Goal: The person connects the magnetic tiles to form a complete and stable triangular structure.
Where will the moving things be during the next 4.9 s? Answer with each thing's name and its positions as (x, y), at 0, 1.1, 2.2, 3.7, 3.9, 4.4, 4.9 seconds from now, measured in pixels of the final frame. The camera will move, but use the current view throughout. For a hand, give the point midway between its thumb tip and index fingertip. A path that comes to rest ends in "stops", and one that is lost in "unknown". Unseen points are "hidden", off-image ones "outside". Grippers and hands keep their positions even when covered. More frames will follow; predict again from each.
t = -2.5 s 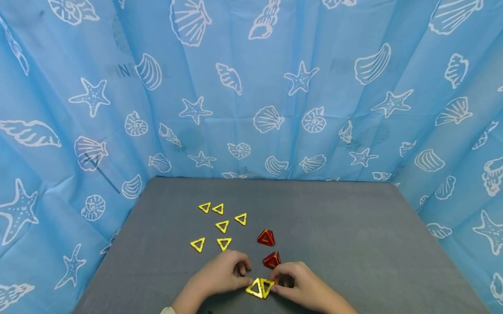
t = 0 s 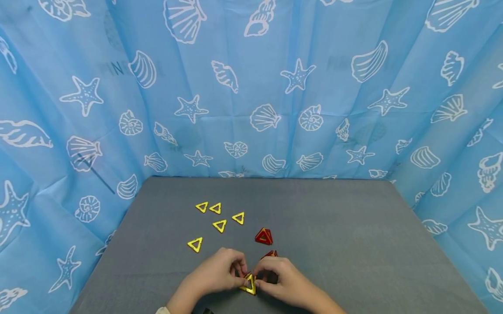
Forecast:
yellow and red triangular magnetic tile: (196, 244) (196, 244) (196, 244) (245, 266) (246, 267) stops
left hand: (252, 280) (248, 281) (200, 243) (251, 267) stops
right hand: (258, 280) (249, 282) (251, 280) (252, 266) stops

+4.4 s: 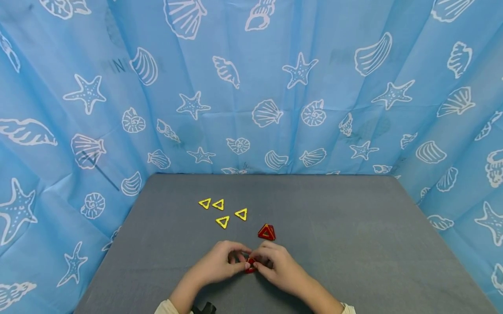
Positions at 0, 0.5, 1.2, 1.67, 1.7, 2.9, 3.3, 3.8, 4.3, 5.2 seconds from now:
yellow and red triangular magnetic tile: (223, 222) (223, 222) (223, 222) (223, 222) (223, 222) (225, 222) (232, 224) (236, 224) (241, 223) (247, 224)
yellow and red triangular magnetic tile: (242, 214) (242, 214) (242, 214) (242, 214) (242, 214) (242, 214) (242, 214) (242, 213) (247, 219) (252, 217)
left hand: (256, 260) (256, 262) (256, 263) (255, 263) (255, 263) (228, 225) (236, 224) (240, 223) (243, 224) (229, 206)
right hand: (256, 263) (256, 263) (255, 264) (256, 261) (256, 260) (263, 203) (255, 210) (251, 212) (256, 217) (260, 214)

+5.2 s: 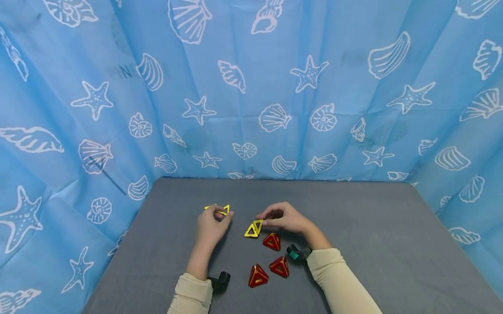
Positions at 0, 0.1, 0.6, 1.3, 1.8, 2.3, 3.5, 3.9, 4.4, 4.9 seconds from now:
yellow and red triangular magnetic tile: (225, 210) (224, 210) (225, 211) (228, 214) (229, 214) (235, 219) (252, 227) stops
left hand: (234, 213) (230, 210) (229, 211) (229, 219) (230, 216) (237, 215) (257, 224) (256, 226) (255, 227) (230, 211)

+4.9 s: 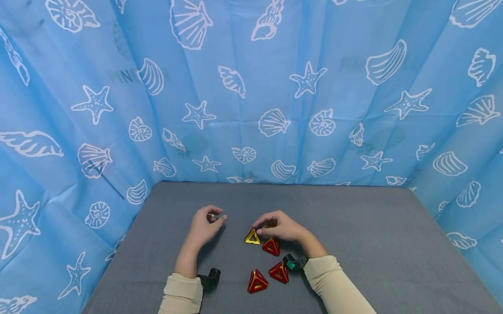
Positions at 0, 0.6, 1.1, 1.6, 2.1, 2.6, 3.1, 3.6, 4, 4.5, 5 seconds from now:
yellow and red triangular magnetic tile: (210, 213) (209, 214) (212, 217) (215, 219) (217, 220) (222, 219) (225, 221) (238, 235) (246, 237) stops
left hand: (229, 215) (218, 212) (217, 217) (218, 222) (220, 223) (224, 220) (229, 219) (243, 232) (250, 235) stops

